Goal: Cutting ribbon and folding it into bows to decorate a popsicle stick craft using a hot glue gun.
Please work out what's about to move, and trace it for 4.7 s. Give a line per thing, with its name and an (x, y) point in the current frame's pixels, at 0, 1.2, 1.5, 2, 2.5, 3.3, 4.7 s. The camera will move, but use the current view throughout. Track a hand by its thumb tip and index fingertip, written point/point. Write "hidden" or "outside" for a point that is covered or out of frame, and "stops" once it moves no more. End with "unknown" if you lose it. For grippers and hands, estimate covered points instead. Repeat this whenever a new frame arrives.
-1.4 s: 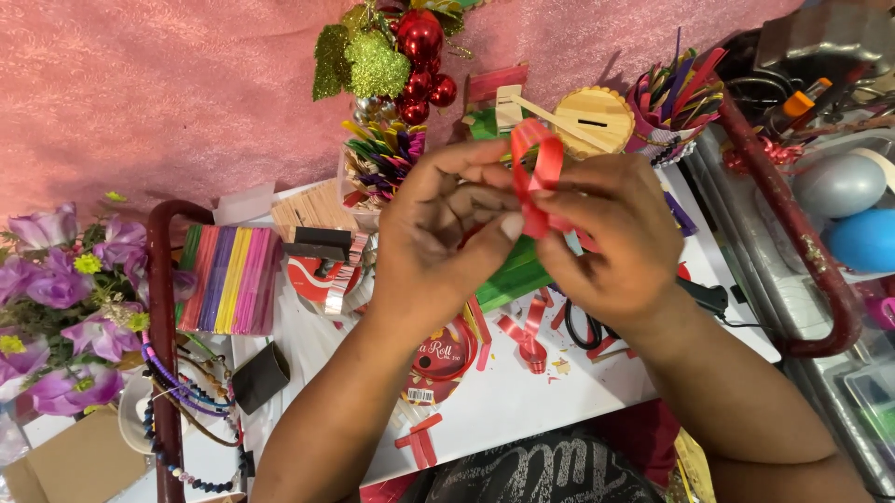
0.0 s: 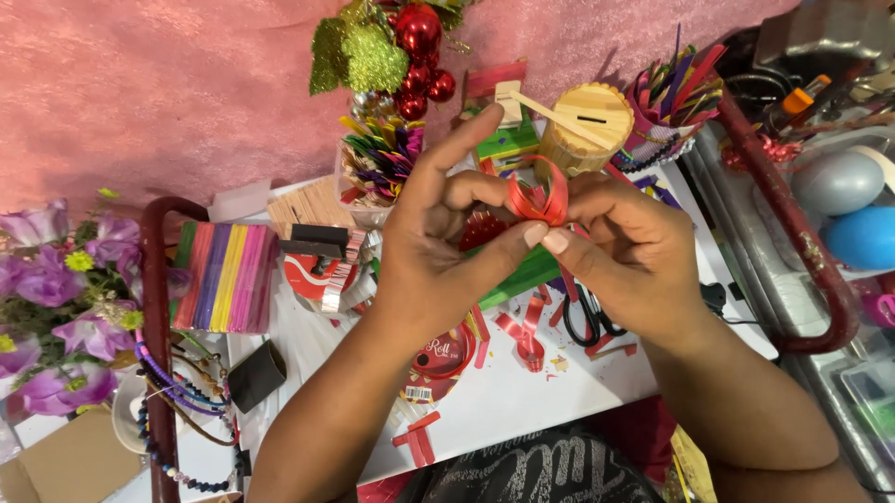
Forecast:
red ribbon strip with gold stripes: (537, 198) (572, 277) (568, 254) (567, 252) (571, 260) (554, 220) (570, 222)
left hand: (541, 230)/(489, 113) (554, 262)/(519, 134) (548, 265)/(523, 140) (548, 281)/(544, 158) (540, 269)/(533, 145) (520, 223)/(476, 110) (562, 258)/(544, 165)
right hand: (548, 239)/(551, 223) (702, 312)/(664, 308) (650, 328)/(634, 307) (574, 281)/(582, 241) (591, 332)/(583, 275) (598, 290)/(605, 239) (584, 255)/(590, 230)

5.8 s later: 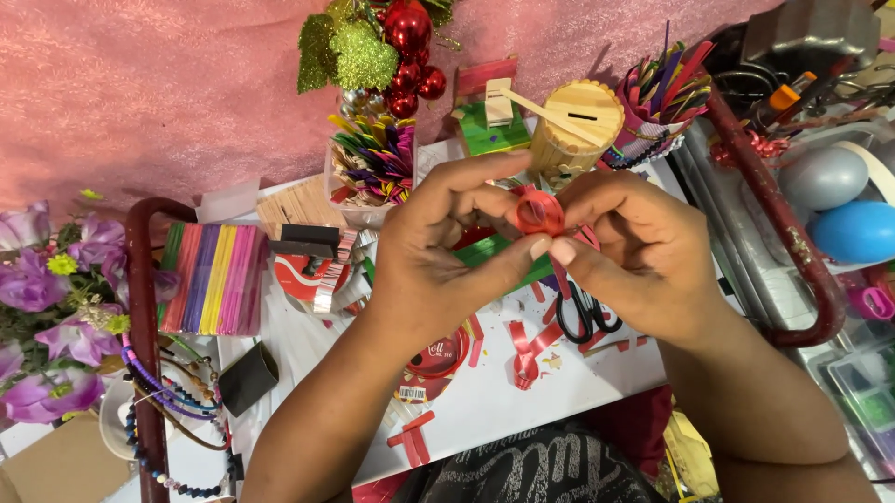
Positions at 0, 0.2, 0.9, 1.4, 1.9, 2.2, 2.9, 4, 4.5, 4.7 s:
red ribbon strip with gold stripes: (537, 214) (534, 212) (539, 208) (551, 199) (555, 196) (558, 195) (560, 183) (581, 197) (544, 166) (548, 163)
left hand: (547, 247)/(523, 162) (543, 245)/(519, 161) (551, 248)/(521, 157) (551, 254)/(506, 149) (544, 236)/(529, 219) (543, 236)/(535, 219) (534, 221)/(525, 203) (558, 248)/(539, 183) (550, 236)/(561, 202) (538, 227)/(552, 197)
right hand: (557, 248)/(563, 227) (557, 243)/(564, 228) (557, 238)/(559, 223) (565, 234)/(568, 223) (562, 239)/(562, 225) (562, 233)/(563, 220) (553, 224)/(558, 211) (586, 227)/(582, 194) (690, 273)/(692, 228) (670, 313)/(667, 253)

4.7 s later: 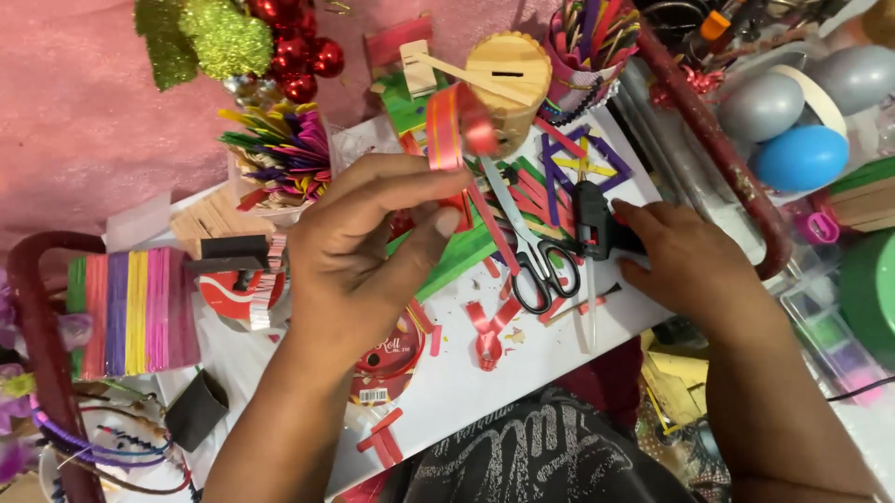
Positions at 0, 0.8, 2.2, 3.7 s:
red ribbon strip with gold stripes: (450, 140) (471, 155) (480, 146) (432, 170)
black hot glue gun: (598, 224) (635, 254) (605, 245) (611, 214)
left hand: (454, 214)/(460, 179) (491, 241)/(488, 171) (492, 247)/(503, 179) (447, 301)/(437, 179)
right hand: (627, 268)/(617, 206) (614, 294)/(589, 249) (589, 279)/(591, 258) (643, 240)/(633, 181)

